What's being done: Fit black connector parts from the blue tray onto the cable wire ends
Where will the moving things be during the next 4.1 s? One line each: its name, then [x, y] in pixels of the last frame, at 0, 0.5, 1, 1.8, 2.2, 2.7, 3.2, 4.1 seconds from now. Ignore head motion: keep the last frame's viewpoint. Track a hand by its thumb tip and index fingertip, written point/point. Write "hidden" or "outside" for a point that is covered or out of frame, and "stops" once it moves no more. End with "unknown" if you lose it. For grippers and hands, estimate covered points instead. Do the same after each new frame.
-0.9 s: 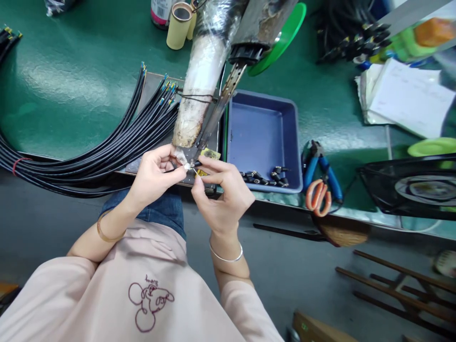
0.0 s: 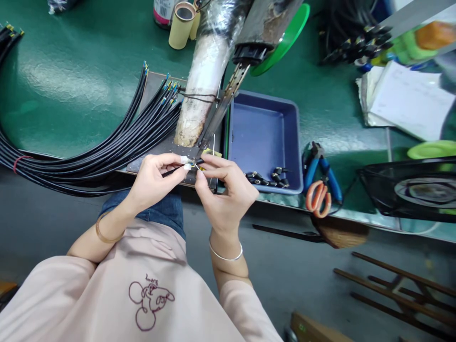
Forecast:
black cable with coloured wire ends: [170, 172] [169, 170] [172, 180] [165, 186] [168, 182] [170, 172] [171, 169] [170, 174]
small black connector: [199, 162] [200, 160] [205, 175] [199, 178] [200, 177] [200, 164] [201, 161] [199, 166]
silver solder wire: [214, 144] [214, 143] [232, 139] [215, 144] [217, 144] [218, 140] [212, 127] [214, 142]
left hand: [193, 172]/[191, 169] [191, 169]/[194, 170] [190, 179]/[198, 185] [188, 181]/[192, 187] [189, 180]/[193, 183] [187, 170]/[189, 175] [184, 166]/[194, 166] [186, 172]/[186, 178]
right hand: [198, 171]/[197, 179] [199, 173]/[198, 180] [235, 175]/[233, 172] [197, 178]/[193, 179] [197, 178]/[195, 175] [202, 174]/[203, 178] [200, 168]/[199, 173] [199, 175]/[199, 182]

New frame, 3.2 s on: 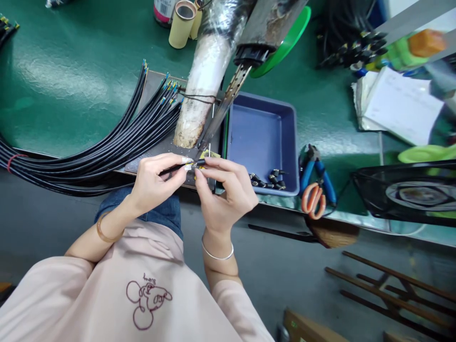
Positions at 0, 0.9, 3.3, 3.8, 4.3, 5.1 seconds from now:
black cable with coloured wire ends: [170, 170] [169, 175] [153, 179] [152, 178] [156, 187] [167, 178]
small black connector: [199, 162] [198, 167] [181, 182] [179, 181] [191, 192] [200, 176]
silver solder wire: [212, 128] [214, 143] [232, 120] [232, 120] [232, 120] [246, 136]
left hand: [182, 167]/[193, 168] [184, 173]/[185, 179] [173, 186]/[173, 183] [171, 185]/[171, 181] [179, 194]/[181, 192] [194, 182]/[185, 181]
right hand: [198, 169]/[197, 174] [197, 177]/[197, 184] unknown

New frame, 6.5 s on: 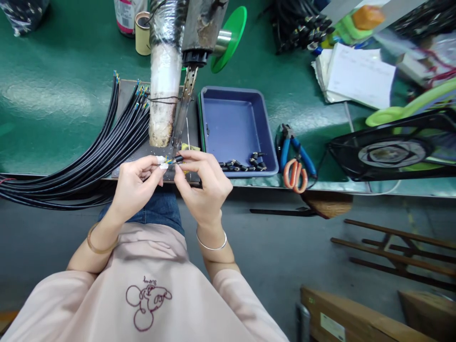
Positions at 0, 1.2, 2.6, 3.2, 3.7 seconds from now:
small black connector: [178, 160] [181, 176] [181, 176] [176, 164] [177, 159]
silver solder wire: [187, 128] [185, 138] [188, 134] [191, 135] [189, 128]
left hand: [169, 168]/[169, 170] [168, 181]/[171, 185] [172, 181]/[171, 181] [169, 170]/[166, 171] [171, 164]/[168, 168]
right hand: [179, 166]/[176, 174] [179, 175]/[176, 179] [178, 175]/[174, 177] [206, 171]/[206, 163] [181, 168]/[180, 175]

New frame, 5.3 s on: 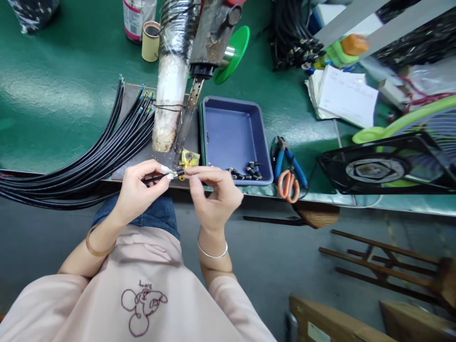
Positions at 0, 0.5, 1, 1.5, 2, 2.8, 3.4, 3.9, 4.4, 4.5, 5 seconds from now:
black cable with coloured wire ends: [153, 179] [159, 202] [156, 203] [136, 153] [140, 143] hidden hidden hidden hidden hidden hidden
small black connector: [181, 173] [182, 204] hidden hidden hidden hidden hidden hidden hidden hidden hidden
black cable with coloured wire ends: hidden hidden hidden hidden hidden [141, 139] [182, 217] [154, 175] [156, 181] stops
small black connector: hidden hidden hidden hidden hidden hidden [228, 162] [249, 161] [190, 179] stops
silver solder wire: [184, 147] [211, 136] [239, 124] [220, 108] [233, 122] [231, 138] [242, 118] [226, 132] [222, 137] [222, 137] [225, 132]
left hand: [169, 177]/[169, 181] [172, 203]/[169, 208] [167, 211]/[171, 209] [141, 156]/[145, 151] [138, 147]/[143, 144] [136, 149]/[138, 151] [183, 221]/[178, 223] [171, 182]/[162, 176] [179, 182]/[170, 181] stops

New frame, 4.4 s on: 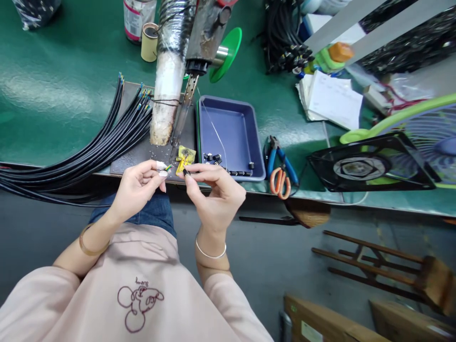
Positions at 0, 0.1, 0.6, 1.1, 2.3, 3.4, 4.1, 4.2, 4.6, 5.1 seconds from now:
small black connector: [186, 172] [184, 172] [185, 171] [176, 174] [177, 162] stops
silver solder wire: [216, 131] [216, 131] [219, 127] [212, 136] [221, 126] [220, 121] [216, 126] stops
left hand: [175, 174]/[166, 175] [175, 173]/[166, 176] [176, 176]/[166, 177] [175, 174]/[165, 174] [173, 166]/[167, 172] [172, 165]/[168, 167] [174, 162]/[169, 167] [174, 162]/[169, 167] [173, 169]/[166, 174] [172, 164]/[168, 168]
right hand: [186, 176]/[189, 183] [184, 175]/[186, 183] [184, 170]/[187, 177] [179, 181]/[175, 183] [178, 173]/[178, 181] [177, 172]/[176, 179] [177, 172]/[174, 179] [177, 173]/[174, 182] [177, 175]/[175, 182] [175, 169]/[172, 175]

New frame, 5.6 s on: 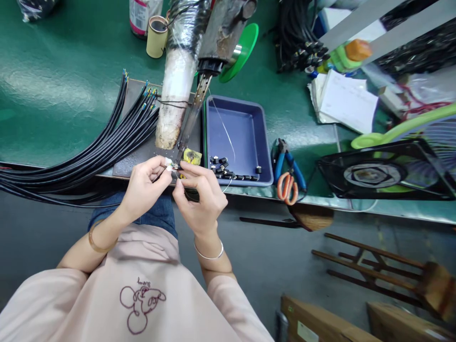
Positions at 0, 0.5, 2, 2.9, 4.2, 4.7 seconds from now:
small black connector: [179, 166] [181, 180] [180, 165] [179, 163] [180, 181] [178, 174]
silver solder wire: [226, 131] [226, 133] [230, 132] [225, 136] [220, 147] [222, 147]
left hand: [175, 172]/[171, 174] [181, 184]/[170, 187] [177, 167]/[170, 172] [181, 165]/[171, 172] [178, 188]/[173, 188] [179, 188]/[170, 185]
right hand: [179, 180]/[175, 187] [181, 180]/[180, 187] [183, 175]/[182, 183] [181, 177]/[178, 185] [180, 187]/[176, 193] [186, 190]/[185, 195]

